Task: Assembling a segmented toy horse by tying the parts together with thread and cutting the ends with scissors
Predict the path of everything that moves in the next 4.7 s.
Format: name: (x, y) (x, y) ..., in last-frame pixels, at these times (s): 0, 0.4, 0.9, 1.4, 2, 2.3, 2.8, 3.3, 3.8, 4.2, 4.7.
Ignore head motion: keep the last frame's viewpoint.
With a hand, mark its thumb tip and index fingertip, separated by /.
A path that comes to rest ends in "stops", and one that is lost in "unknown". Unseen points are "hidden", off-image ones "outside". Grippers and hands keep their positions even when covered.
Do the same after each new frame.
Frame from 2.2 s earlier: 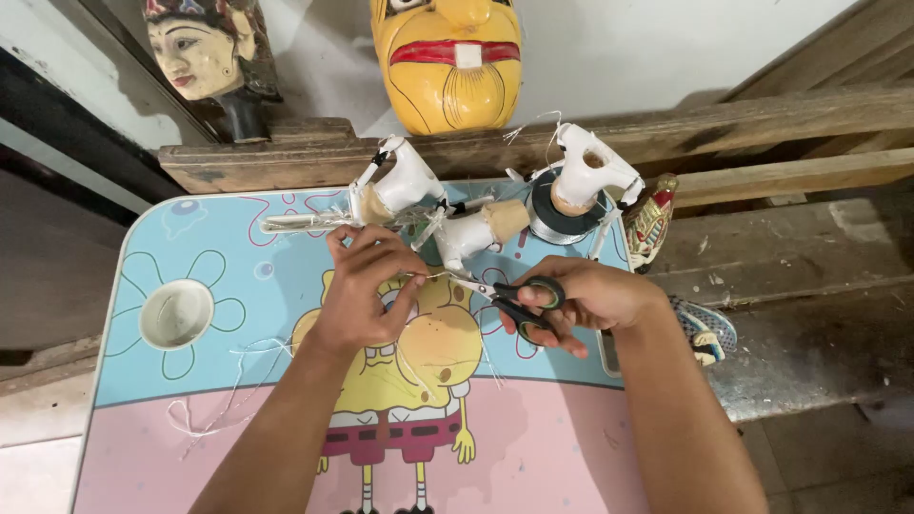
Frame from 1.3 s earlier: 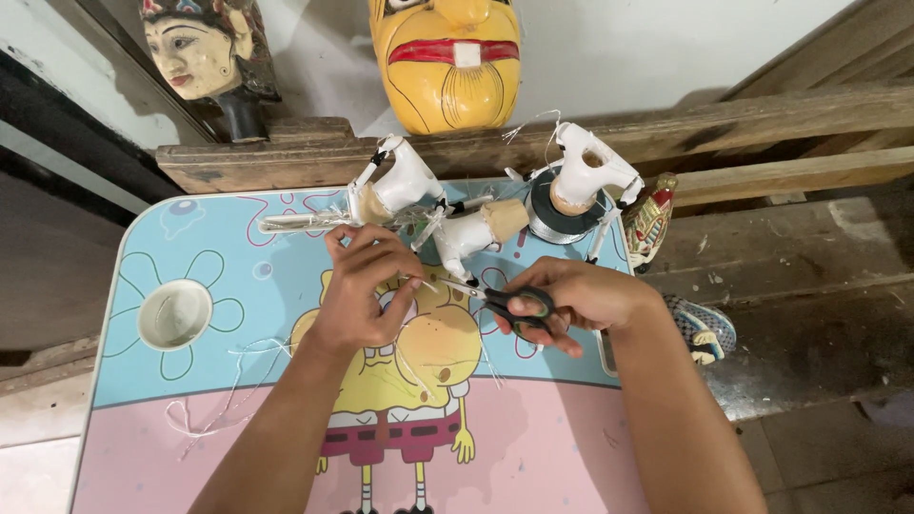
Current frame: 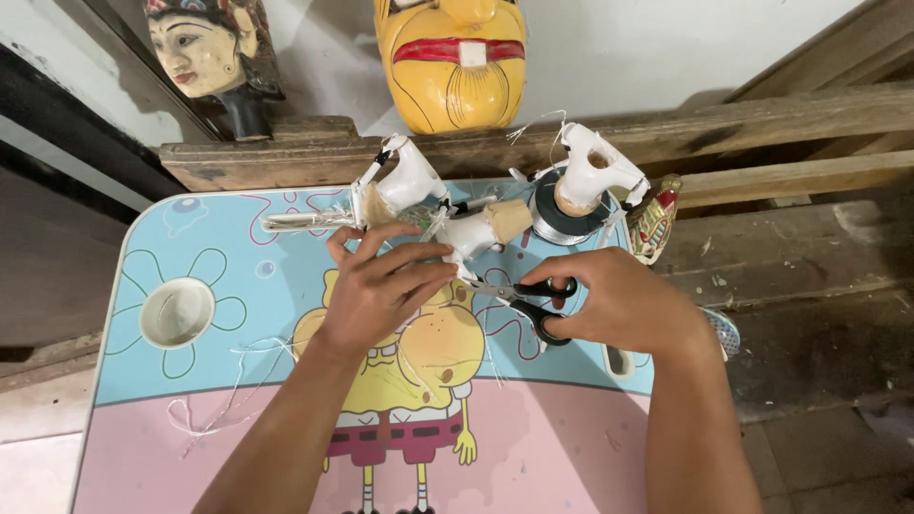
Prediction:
black-handled scissors: (518, 298) (515, 300) (514, 305) (516, 304) (516, 311) (515, 308) (512, 305) (514, 303) (517, 320) (511, 331) (507, 314)
right hand: (553, 324)/(528, 292) (547, 324)/(524, 295) (539, 331)/(520, 303) (541, 326)/(520, 303) (543, 336)/(518, 310) (542, 334)/(519, 312) (536, 330)/(518, 308) (542, 322)/(520, 303) (546, 353)/(519, 319) (542, 363)/(515, 330) (540, 336)/(519, 314)

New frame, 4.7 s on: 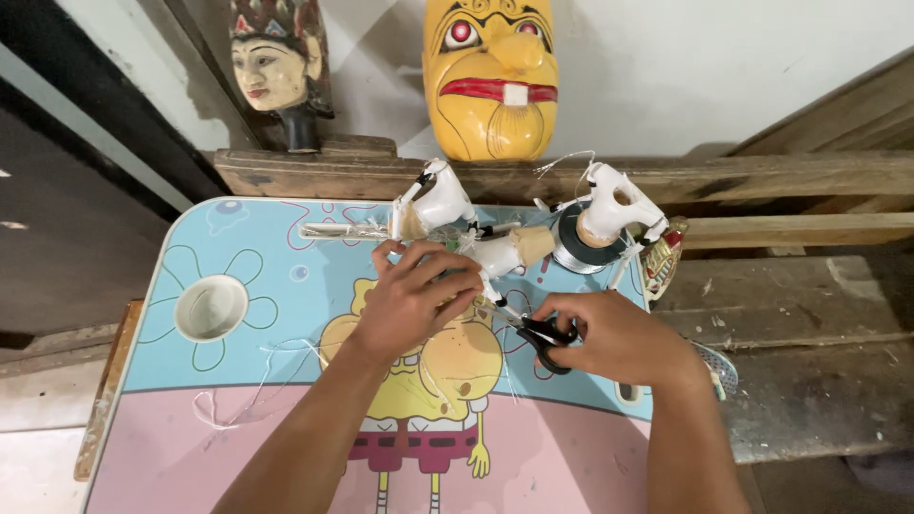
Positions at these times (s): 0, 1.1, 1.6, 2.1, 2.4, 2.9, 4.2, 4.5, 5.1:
black-handled scissors: (528, 331) (524, 366) (515, 372) (506, 369) stops
left hand: (478, 282)/(479, 285) (477, 283)/(482, 281) (484, 285)/(482, 294) (483, 289)/(470, 303) (477, 289)/(471, 295) (474, 286)/(473, 284) (473, 302)/(479, 290) (475, 297)/(477, 296) (474, 290)/(470, 295)
right hand: (559, 355)/(539, 333) (545, 389)/(526, 357) (545, 398)/(534, 366) (500, 321)/(508, 304) (497, 303)/(497, 306) stops

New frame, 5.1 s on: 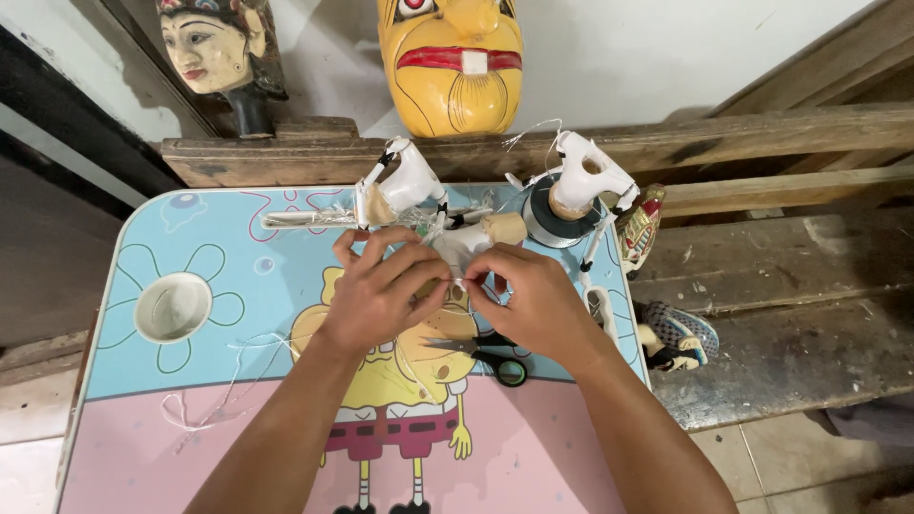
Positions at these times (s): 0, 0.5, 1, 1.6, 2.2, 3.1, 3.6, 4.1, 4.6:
white toy body with jointed limbs: (474, 238) (474, 236) (472, 243) (470, 239) (471, 234) (465, 242) (477, 243) (495, 221) (482, 218)
left hand: (445, 271)/(442, 276) (446, 273)/(444, 275) (398, 262)/(424, 257) (422, 254)/(424, 236) (409, 256)/(422, 238) (408, 246)/(418, 234) (393, 239)/(394, 219) (419, 269)/(435, 231) (425, 265)/(417, 236)
right hand: (468, 284)/(469, 284) (474, 282)/(471, 282) (491, 270)/(482, 236) (480, 258)/(477, 244) (528, 227)/(528, 229) (480, 273)/(461, 234) (484, 269)/(482, 216) (501, 251)/(507, 203) (485, 247)/(501, 203)

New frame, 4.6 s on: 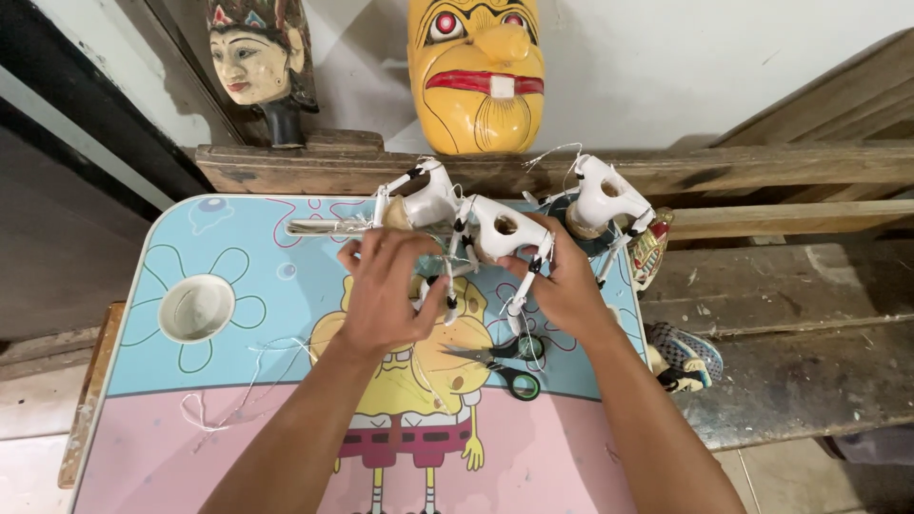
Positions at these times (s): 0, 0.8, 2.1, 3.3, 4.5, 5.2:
black-handled scissors: (498, 360) (498, 360) (501, 361) (502, 364) (525, 361) (550, 367)
left hand: (445, 277)/(438, 249) (502, 312)/(497, 304) (493, 308)/(484, 314) (493, 310)/(484, 314) (481, 312)/(482, 312) (481, 305)/(485, 302)
right hand: (503, 262)/(520, 221) (532, 262)/(535, 224) (538, 362)/(531, 363) (513, 373)/(519, 369) (561, 381)/(551, 350) (546, 392)/(549, 378)

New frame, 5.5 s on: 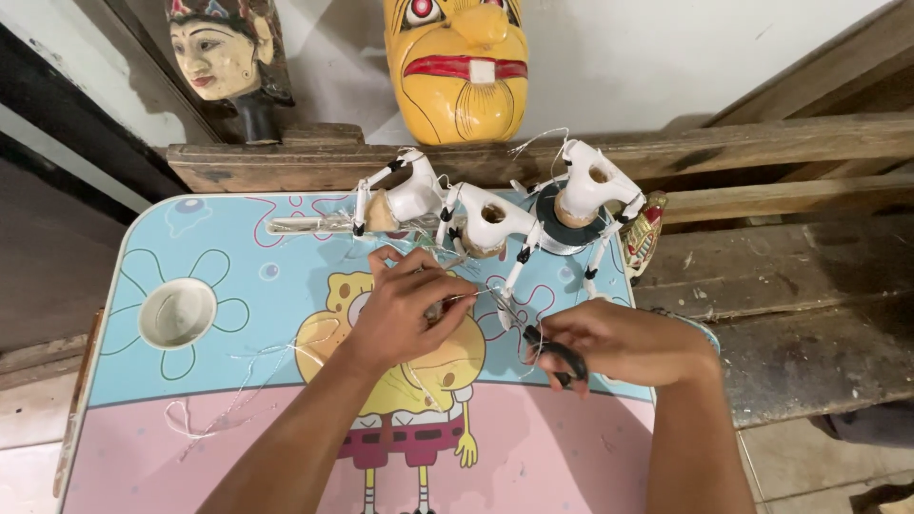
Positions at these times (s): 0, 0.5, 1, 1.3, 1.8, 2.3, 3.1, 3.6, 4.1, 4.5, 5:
black-handled scissors: (540, 341) (532, 331) (531, 329) (533, 327) (535, 326) (537, 324) (549, 331) (588, 329) (583, 241) (562, 238) (562, 229)
left hand: (469, 298)/(471, 300) (472, 299)/(470, 304) (472, 302)/(468, 305) (471, 301)/(469, 306) (470, 300)/(470, 307) (471, 300)/(470, 309) (469, 311)/(462, 314) (477, 304)/(468, 308) (448, 279)/(454, 245) (442, 273)/(428, 217) (438, 271)/(434, 228)
right hand: (537, 360)/(544, 376) (530, 347)/(537, 367) (534, 346)/(540, 364) (539, 344)/(539, 363) (530, 340)/(536, 357) (527, 336)/(539, 355) (543, 352)/(544, 359) (585, 355)/(576, 348) (564, 275)/(567, 245) (541, 274)/(549, 239) (518, 253)/(557, 206)

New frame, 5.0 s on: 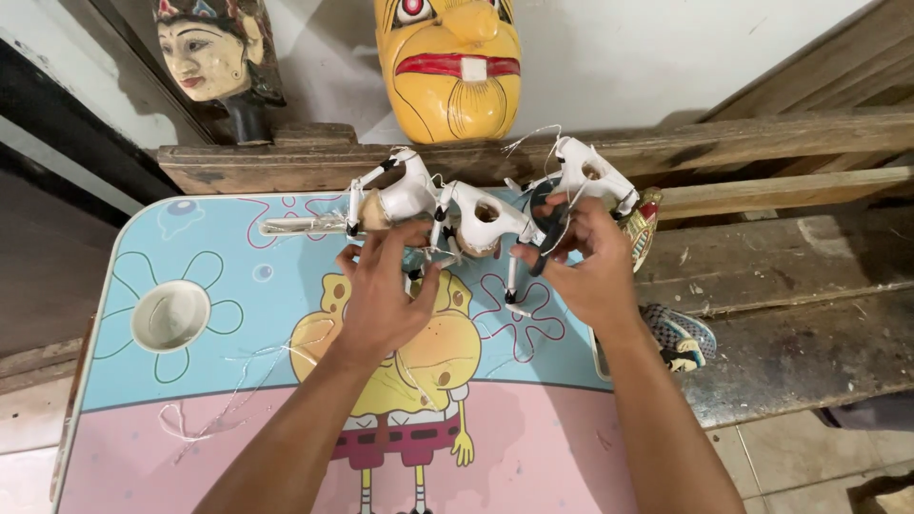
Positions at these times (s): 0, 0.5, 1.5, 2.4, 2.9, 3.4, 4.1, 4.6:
black-handled scissors: (556, 226) (548, 223) (472, 352) (476, 361) stops
left hand: (433, 270)/(428, 226) (437, 269)/(439, 243) (436, 263)/(436, 258) (431, 263)/(435, 259) (424, 254)/(429, 254) (418, 257)/(423, 266) (433, 280)/(430, 287) (441, 298)/(441, 309)
right hand: (512, 250)/(551, 203) (509, 244)/(545, 200) (508, 366)/(493, 339) (460, 274)/(455, 253) (471, 268)/(463, 265) (475, 273)/(469, 277) (470, 271)/(467, 270) (466, 273)/(468, 275)

